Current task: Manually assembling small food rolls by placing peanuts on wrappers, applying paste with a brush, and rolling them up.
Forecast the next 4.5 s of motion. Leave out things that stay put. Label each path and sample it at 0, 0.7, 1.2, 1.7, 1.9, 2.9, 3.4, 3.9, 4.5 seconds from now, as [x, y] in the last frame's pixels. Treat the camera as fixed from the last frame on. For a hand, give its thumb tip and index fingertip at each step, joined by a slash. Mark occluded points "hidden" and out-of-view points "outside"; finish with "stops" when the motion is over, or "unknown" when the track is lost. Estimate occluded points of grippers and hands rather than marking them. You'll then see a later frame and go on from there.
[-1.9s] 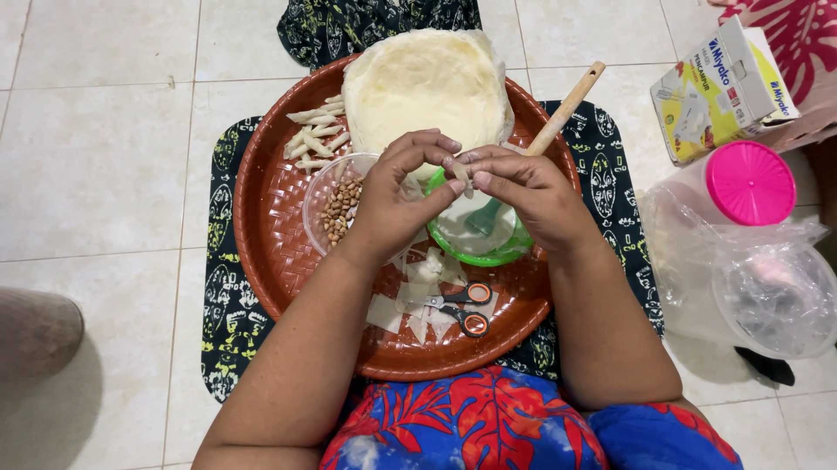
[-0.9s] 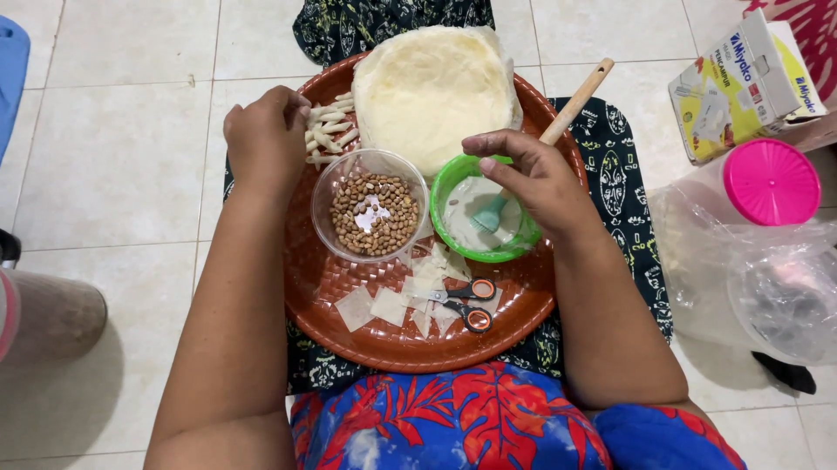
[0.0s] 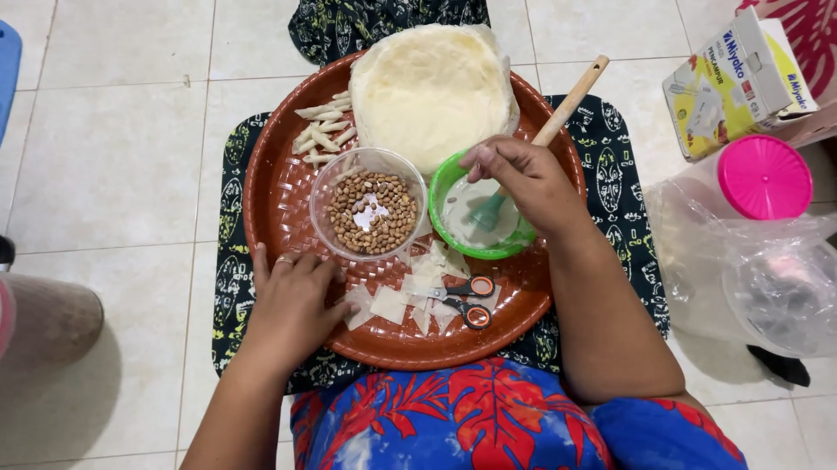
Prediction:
small pale pastry wrapper: [358, 305] [355, 294] [337, 265] [339, 227] [388, 176] [447, 167] [445, 167] [454, 179] [445, 170]
left hand: [348, 306]/[336, 284] [350, 298]/[346, 292] [322, 265]/[319, 239] [319, 225]/[320, 208] [362, 177]/[361, 156] [432, 173]/[434, 159] [440, 180]/[438, 155] [458, 199]/[455, 162] [449, 190]/[442, 158]
right hand: [480, 151]/[468, 179] [470, 171]/[455, 156] [362, 213]/[354, 195] [380, 180]/[374, 180] [434, 150]/[437, 138] [451, 178]/[453, 180] [457, 183]/[453, 181] [462, 200]/[469, 186] [452, 187]/[458, 181]

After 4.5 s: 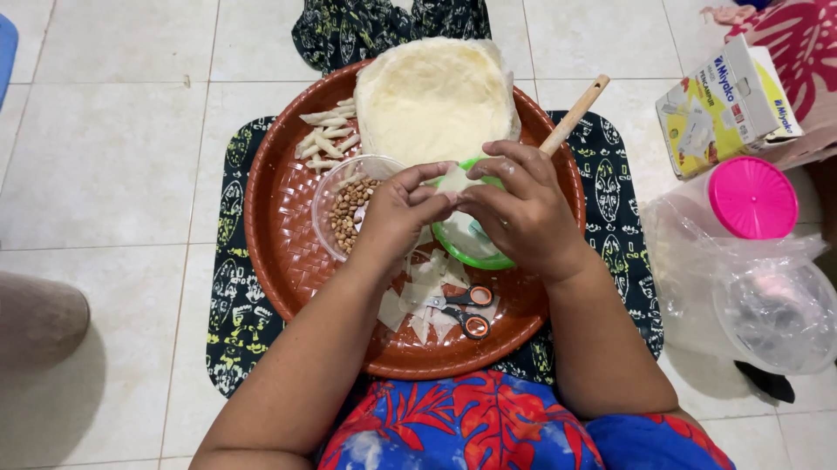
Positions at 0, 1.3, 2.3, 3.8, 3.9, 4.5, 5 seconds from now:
left hand: [453, 201]/[446, 169] [443, 199]/[449, 161] [449, 209]/[455, 156] [465, 196]/[461, 183] [460, 193]/[455, 183] [457, 185]/[452, 182] [450, 187]/[445, 181]
right hand: [456, 198]/[463, 193] [453, 194]/[457, 195] [460, 210]/[465, 166] [468, 190]/[471, 182] [468, 189]/[471, 180] [461, 187]/[461, 176] [554, 138]/[586, 97]

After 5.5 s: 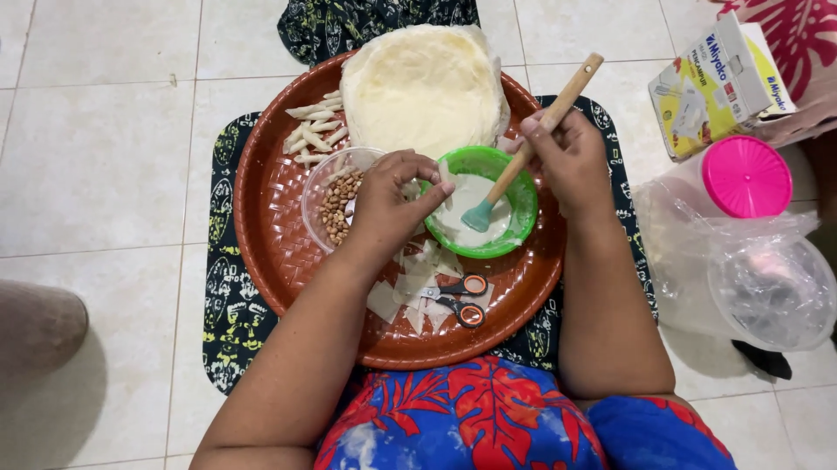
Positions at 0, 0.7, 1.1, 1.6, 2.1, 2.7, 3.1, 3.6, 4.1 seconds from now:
wooden-handled teal silicone brush: [535, 140] [637, 158] [634, 159] [633, 141] [539, 142] stops
small pale pastry wrapper: [443, 174] [450, 187] [453, 193] [451, 193] [449, 184] [454, 188] stops
left hand: [448, 191]/[435, 192] [450, 200]/[440, 192] [459, 208]/[449, 202] [455, 205]/[447, 202] [451, 201]/[441, 193] [457, 202]/[449, 193] stops
right hand: [530, 125]/[532, 121] [657, 144]/[656, 134] [649, 146]/[651, 138] [649, 121]/[656, 117] [548, 121]/[564, 92] [540, 135]/[532, 127] [472, 190]/[472, 177] [476, 183]/[475, 174] [470, 194]/[470, 181]

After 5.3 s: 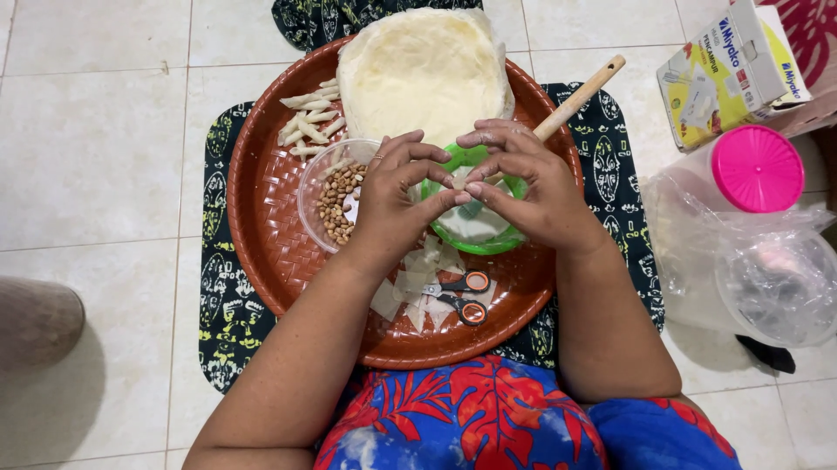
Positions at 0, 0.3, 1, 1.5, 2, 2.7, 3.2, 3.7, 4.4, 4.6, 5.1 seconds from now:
small pale pastry wrapper: [460, 180] [459, 180] [455, 187] [455, 188] [455, 186] [451, 182] [449, 179] [450, 179] [428, 176] [352, 125] [292, 90]
left hand: [469, 196]/[450, 188] [470, 195]/[448, 181] [476, 201]/[449, 171] [477, 202]/[444, 168] [478, 202]/[447, 170] [471, 195]/[447, 179] [464, 185]/[443, 177] [462, 185]/[439, 183] [446, 180]/[419, 178] [379, 147]/[350, 114] [301, 96]/[284, 95]
right hand: [468, 188]/[465, 184] [475, 186]/[461, 183] [493, 189]/[454, 187] [492, 189]/[456, 188] [489, 189]/[455, 187] [484, 188]/[452, 181] [483, 192]/[452, 181] [487, 184]/[454, 178] [493, 171]/[463, 161] stops

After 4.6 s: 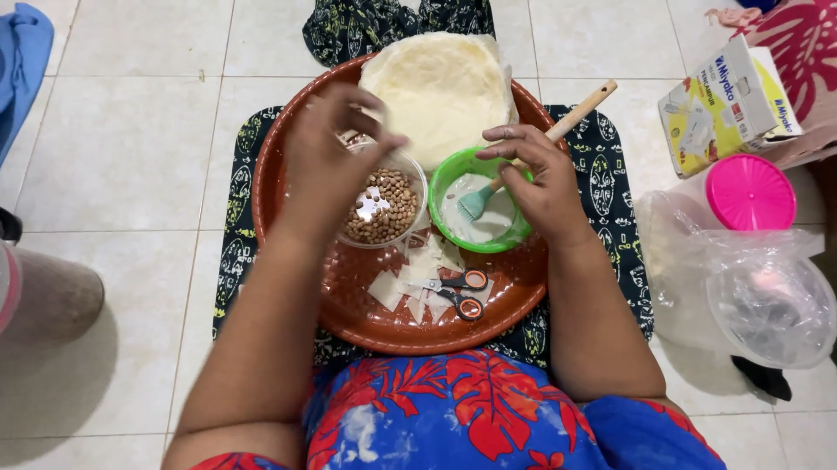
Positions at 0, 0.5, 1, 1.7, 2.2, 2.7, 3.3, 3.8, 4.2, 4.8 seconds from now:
small pale pastry wrapper: [379, 120] [324, 92] [330, 111] stops
small pale pastry wrapper: [387, 290] [387, 290] [387, 290] [387, 290] [387, 285] [365, 274] [384, 270] [404, 279] [433, 215] [453, 165]
left hand: [402, 141]/[379, 110] [331, 98]/[316, 96] [348, 196]/[347, 201] [381, 308]/[386, 280] [380, 294]/[383, 272] [367, 289]/[362, 253] [378, 278]/[371, 263] [401, 307]/[403, 297] [421, 221]/[412, 205] [452, 172]/[443, 158]
right hand: [505, 174]/[482, 160] [502, 174]/[479, 162] [501, 167]/[480, 157] [612, 121]/[672, 89] [603, 127]/[686, 84] [396, 213]/[391, 222] [394, 190]/[388, 199] [434, 193]/[424, 191] [479, 164]/[475, 152] [469, 166]/[460, 150]

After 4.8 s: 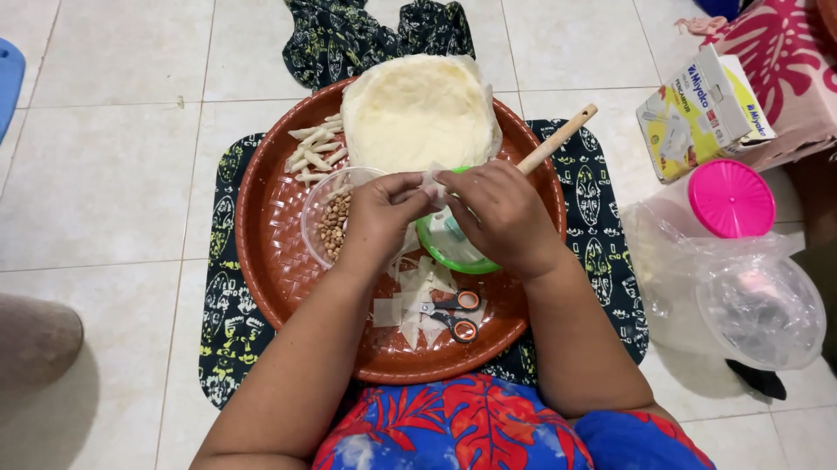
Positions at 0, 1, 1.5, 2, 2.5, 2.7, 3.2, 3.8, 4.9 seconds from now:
left hand: [434, 193]/[425, 179] [429, 190]/[420, 175] [438, 197]/[430, 179] [443, 210]/[441, 184] [437, 200]/[433, 166] [433, 203]/[435, 165] [430, 197]/[432, 163] [426, 194]/[431, 159] [440, 218]/[450, 174]
right hand: [450, 189]/[439, 174] [435, 201]/[426, 162] [441, 194]/[428, 164] [441, 207]/[450, 136] [437, 200]/[431, 159] [442, 196]/[435, 158] [442, 195]/[429, 157] [441, 193]/[426, 164] [441, 212]/[461, 125]

